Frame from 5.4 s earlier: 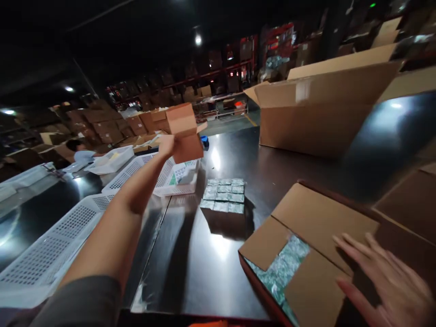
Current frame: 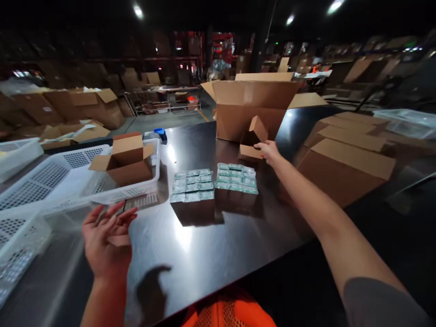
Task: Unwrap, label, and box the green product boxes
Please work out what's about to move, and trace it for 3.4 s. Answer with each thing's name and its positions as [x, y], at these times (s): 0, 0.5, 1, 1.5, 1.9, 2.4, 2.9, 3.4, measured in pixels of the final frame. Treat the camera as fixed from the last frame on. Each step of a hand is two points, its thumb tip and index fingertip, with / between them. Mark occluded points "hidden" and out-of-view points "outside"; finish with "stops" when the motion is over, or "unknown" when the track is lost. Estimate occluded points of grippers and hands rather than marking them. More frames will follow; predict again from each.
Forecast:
crumpled clear plastic wrappers: hidden hidden [237, 159] [186, 218] [195, 230] [182, 213] [174, 216] [169, 216]
left hand: [121, 218]/[102, 208] [136, 236]/[102, 220] [177, 213]/[165, 190] [189, 209]/[190, 201] [196, 219]/[200, 212] [182, 200]/[172, 195] [177, 204]/[165, 186] [176, 204]/[167, 189]
right hand: [251, 144]/[254, 142] [244, 167]/[240, 170] [239, 147]/[234, 147] [244, 181]/[243, 173] [253, 166]/[252, 170] [219, 173]/[218, 164] [234, 182]/[235, 184] [233, 181]/[235, 182]

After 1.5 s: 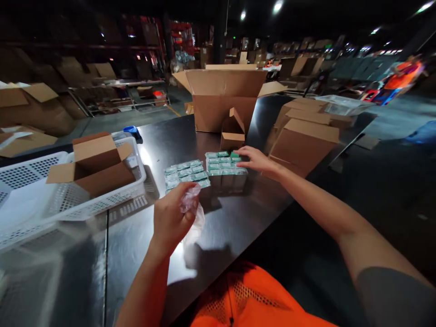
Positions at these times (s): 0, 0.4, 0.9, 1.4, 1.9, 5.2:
crumpled clear plastic wrappers: [192, 209] [204, 216] [189, 206] [181, 211] [173, 209] hidden
left hand: [197, 197]/[197, 189] [207, 204]/[209, 197] [188, 190]/[180, 186] [185, 194]/[171, 177] [185, 195]/[174, 180] unknown
right hand: [237, 165]/[234, 158] [243, 150]/[243, 154] [217, 159]/[213, 151] [227, 168]/[228, 170] [226, 167]/[227, 169] unknown

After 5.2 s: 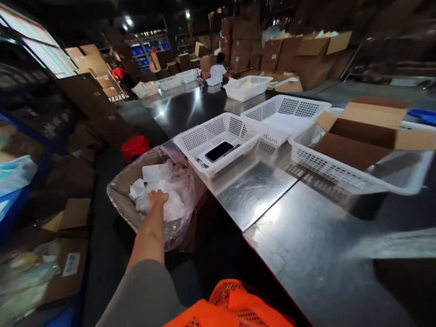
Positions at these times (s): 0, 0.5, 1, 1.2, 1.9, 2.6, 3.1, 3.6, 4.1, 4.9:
green product box: outside outside outside outside outside [327, 280] [291, 246] [284, 235] stops
green product box: hidden hidden hidden hidden outside [362, 321] [313, 273] [318, 265] stops
green product box: hidden hidden hidden hidden hidden hidden hidden hidden outside [366, 299]
left hand: [167, 183]/[162, 181] [183, 193]/[175, 187] outside outside [362, 319]/[343, 308] outside/[335, 301] [280, 272]/[308, 274] [286, 277]/[315, 274] [302, 300]/[319, 270] [291, 277]/[320, 276]

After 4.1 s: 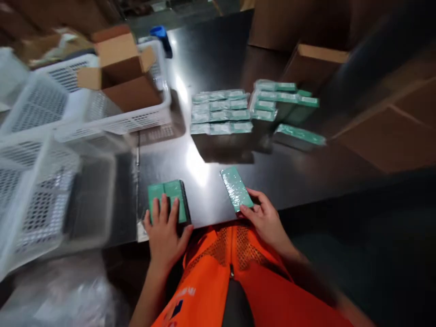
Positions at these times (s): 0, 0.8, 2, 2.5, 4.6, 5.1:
green product box: [236, 189] [186, 196] stops
green product box: [300, 138] [300, 138] [208, 216] [230, 215] hidden hidden
clear plastic wrapper: hidden hidden [199, 201] [215, 198] hidden hidden
left hand: [190, 221]/[179, 198] [181, 216]/[179, 201] [197, 213]/[203, 199] [209, 200]/[209, 204] unknown
right hand: [243, 204]/[243, 190] [276, 161]/[287, 143] [220, 234]/[219, 212] [242, 230]/[234, 207] unknown

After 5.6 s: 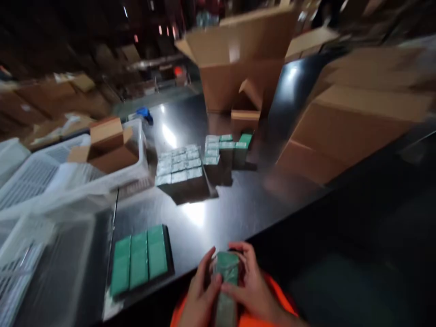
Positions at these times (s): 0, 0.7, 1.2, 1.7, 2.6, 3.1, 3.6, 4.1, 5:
green product box: [121, 266] [121, 266] [121, 266] [118, 266] [97, 276] stops
green product box: [139, 260] [139, 260] [139, 260] [137, 259] [119, 266] stops
green product box: [158, 252] [158, 252] [158, 252] [152, 252] [138, 254] stops
green product box: [227, 277] [196, 280] [182, 220] [167, 245] [152, 251] [156, 244] stops
green product box: [240, 152] [240, 152] [240, 152] [240, 152] [240, 152] [240, 152] [242, 150] [226, 217] [173, 240]
clear plastic wrapper: [227, 265] [197, 308] [164, 301] hidden hidden [169, 259] hidden hidden hidden
left hand: [220, 277]/[219, 253] [179, 299]/[183, 294] outside [133, 294]/[117, 270] [107, 306]/[96, 280] unknown
right hand: [224, 283]/[234, 248] [194, 258]/[198, 261] [178, 211]/[183, 203] [169, 281]/[158, 243] [152, 277]/[145, 245] [164, 286]/[153, 293] [242, 151]/[242, 129] [225, 229]/[231, 215] [171, 264]/[176, 240]

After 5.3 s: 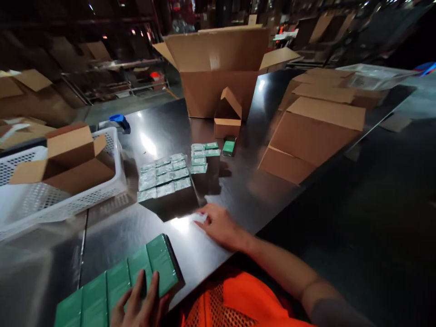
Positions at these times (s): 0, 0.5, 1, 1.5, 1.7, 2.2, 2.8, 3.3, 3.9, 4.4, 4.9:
green product box: [229, 146] [229, 153] [237, 192] [183, 246] [182, 244] [168, 262] [155, 270] stops
green product box: [199, 174] [199, 174] [199, 174] [199, 174] [199, 174] [199, 174] [201, 172] [187, 262] [187, 261] [193, 240] [178, 252]
clear plastic wrapper: hidden hidden hidden hidden hidden hidden hidden [171, 250] [199, 280] outside outside
right hand: [194, 221]/[195, 216] [234, 168]/[223, 163] [242, 200]/[231, 180] [178, 289]/[172, 240] [178, 284]/[171, 239] [161, 317]/[157, 261] [201, 183]/[194, 173] [199, 293]/[201, 241] [210, 310]/[215, 267] [177, 225]/[180, 211] [177, 294]/[165, 257]

